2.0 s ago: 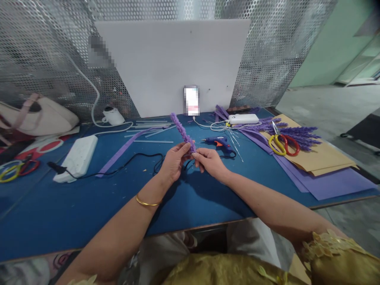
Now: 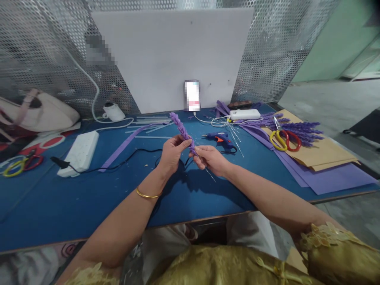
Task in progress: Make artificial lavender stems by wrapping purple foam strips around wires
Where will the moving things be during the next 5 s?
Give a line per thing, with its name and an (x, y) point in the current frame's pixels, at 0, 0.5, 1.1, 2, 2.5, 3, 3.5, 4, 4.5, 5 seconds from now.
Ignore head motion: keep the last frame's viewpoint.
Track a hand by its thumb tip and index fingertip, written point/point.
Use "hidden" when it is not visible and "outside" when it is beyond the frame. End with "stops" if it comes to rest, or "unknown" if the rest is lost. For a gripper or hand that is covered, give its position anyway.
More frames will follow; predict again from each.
purple foam lavender stem: (186, 136) (188, 137) (189, 140) (178, 142) (179, 131) (182, 126) (181, 126) (178, 130) (179, 127) (179, 127)
left hand: (193, 140)/(190, 140) (195, 142)/(192, 141) (192, 139)/(193, 138) (173, 129)/(168, 130) (187, 134)/(188, 140) (189, 137)/(188, 142) (187, 135)/(187, 141) (192, 140)/(191, 143) (191, 140)/(192, 142) (190, 139)/(193, 138)

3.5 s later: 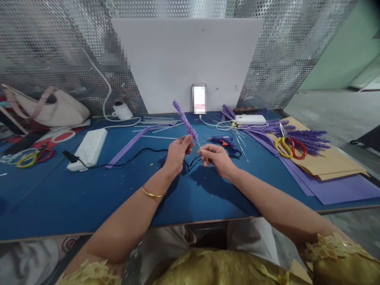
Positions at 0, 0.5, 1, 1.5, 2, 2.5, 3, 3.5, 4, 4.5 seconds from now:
purple foam lavender stem: (189, 127) (186, 131) (187, 129) (188, 128) (186, 130) (189, 133) (191, 144) (190, 146) (184, 133) (185, 134)
left hand: (195, 136)/(194, 142) (199, 142)/(197, 144) (199, 142)/(198, 143) (198, 140)/(200, 140) (200, 143)/(197, 144) (196, 138)/(196, 142) (194, 137)/(192, 140) (188, 133)/(189, 139) (196, 139)/(193, 141) (197, 139)/(195, 143)
right hand: (199, 151)/(199, 154) (197, 153)/(198, 156) (198, 154)/(198, 156) (200, 151)/(200, 154) (197, 154)/(197, 156) (196, 153)/(197, 157) (194, 157)/(196, 162) (195, 156)/(198, 162) (196, 153)/(197, 158) (196, 154)/(195, 156)

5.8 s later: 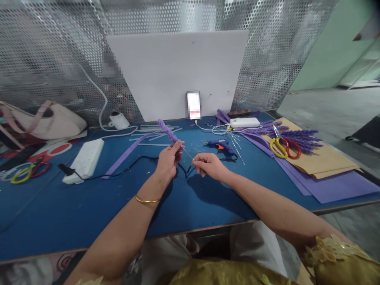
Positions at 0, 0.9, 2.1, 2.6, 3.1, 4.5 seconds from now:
purple foam lavender stem: (173, 138) (173, 140) (262, 111) (277, 123) hidden hidden
left hand: (184, 141)/(183, 143) (186, 143)/(184, 145) (190, 146)/(188, 150) (187, 144)/(188, 151) (171, 143)/(172, 144) (213, 134)/(214, 135)
right hand: (193, 164)/(192, 167) (191, 166)/(191, 170) (249, 121)/(246, 123) (254, 124)/(255, 123) (199, 157)/(201, 158) unknown

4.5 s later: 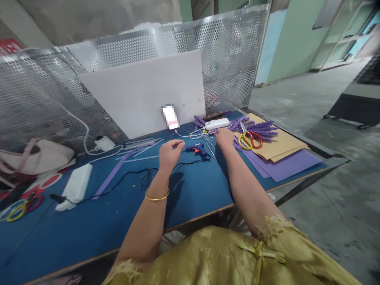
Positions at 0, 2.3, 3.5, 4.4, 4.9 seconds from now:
blue hot glue gun: (197, 150) (192, 150) (199, 146) (191, 138) (182, 147)
long purple foam strip: (112, 175) (137, 146) (163, 200) (172, 197) (163, 204)
thin stem wire: hidden hidden (150, 152) (164, 155) (156, 153)
left hand: (183, 143)/(184, 143) (139, 153)/(138, 153) (171, 155)/(170, 158) (182, 166)/(183, 170) (175, 161)/(174, 161)

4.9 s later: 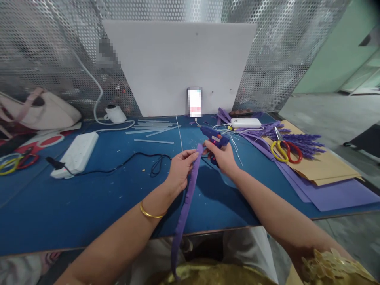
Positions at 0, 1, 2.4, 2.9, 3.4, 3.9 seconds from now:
blue hot glue gun: (215, 138) (206, 145) (205, 145) (204, 146) (203, 147) (201, 148)
thin stem wire: (180, 137) (164, 129) (162, 128) stops
left hand: (202, 153)/(198, 153) (187, 142)/(185, 138) (186, 141)/(184, 137) (184, 141)/(183, 138) (183, 140)/(181, 138) (181, 140)/(180, 137)
right hand: (203, 141)/(206, 146) (198, 149)/(206, 155) (196, 151)/(204, 155) (196, 152)/(201, 155) (195, 153)/(201, 156) (194, 155)/(201, 158)

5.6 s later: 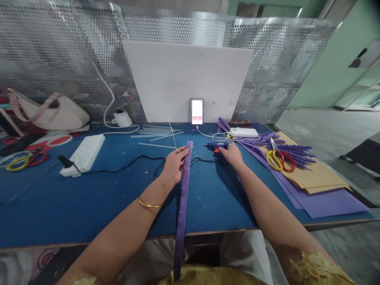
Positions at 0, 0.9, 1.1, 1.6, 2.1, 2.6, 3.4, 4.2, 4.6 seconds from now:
long purple foam strip: (182, 207) (182, 212) (179, 215) (181, 210) (181, 210) (181, 209) (182, 214) stops
thin stem wire: hidden (220, 145) (238, 146) (224, 153) (206, 153) (204, 154) (201, 156) (200, 157) (203, 159)
left hand: (193, 149)/(189, 149) (217, 174)/(217, 174) (212, 171)/(213, 170) (196, 154)/(195, 151) (197, 155)/(197, 150) (197, 155)/(197, 150) (194, 153)/(192, 158) stops
right hand: (217, 148)/(221, 147) (222, 141)/(219, 144) (259, 123)/(260, 126) (214, 147)/(210, 148) (206, 153)/(203, 154) (205, 155)/(198, 150) (206, 156)/(195, 154) (202, 158)/(198, 152) (208, 150)/(211, 156)

